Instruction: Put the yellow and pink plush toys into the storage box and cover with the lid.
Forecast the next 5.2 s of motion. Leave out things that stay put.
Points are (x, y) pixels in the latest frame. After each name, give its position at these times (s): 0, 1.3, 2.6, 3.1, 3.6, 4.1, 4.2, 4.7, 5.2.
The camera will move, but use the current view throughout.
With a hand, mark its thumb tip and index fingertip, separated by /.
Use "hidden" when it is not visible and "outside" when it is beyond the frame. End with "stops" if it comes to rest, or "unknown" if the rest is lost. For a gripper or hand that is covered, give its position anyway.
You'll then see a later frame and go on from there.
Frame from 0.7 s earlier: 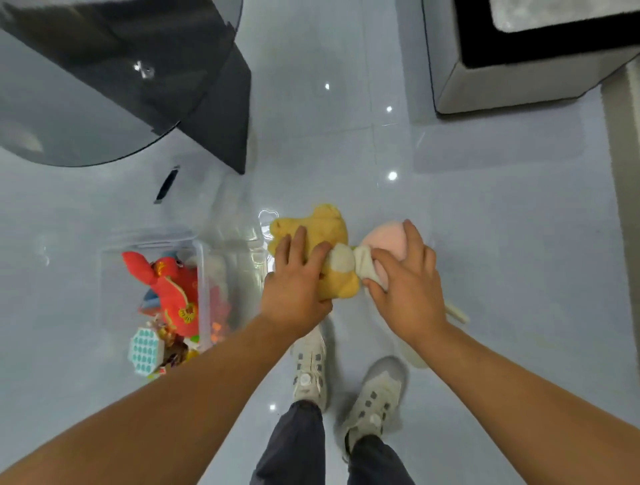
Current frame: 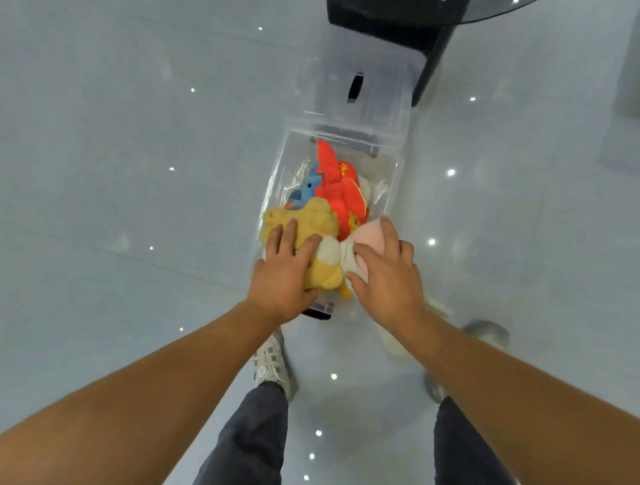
yellow plush toy: (308, 238) (311, 204) (304, 213) stops
pink plush toy: (368, 250) (328, 253) (330, 264) stops
clear plastic lid with black handle: (356, 88) (356, 88) (344, 144) (326, 214) (325, 221) stops
left hand: (319, 290)/(315, 235) (311, 210)/(320, 191) (292, 208)/(305, 178) (319, 242)/(330, 220) (339, 190)/(381, 152) (340, 189)/(388, 138) (346, 182)/(378, 140) (348, 176)/(380, 129) (350, 176)/(362, 142)
right hand: (351, 272)/(354, 247) (350, 230)/(352, 237) (382, 194)/(388, 202) (345, 312)/(373, 311) (319, 279)/(343, 313) (322, 277)/(330, 318) (323, 282)/(329, 316) (320, 291)/(331, 321) (314, 295)/(308, 305)

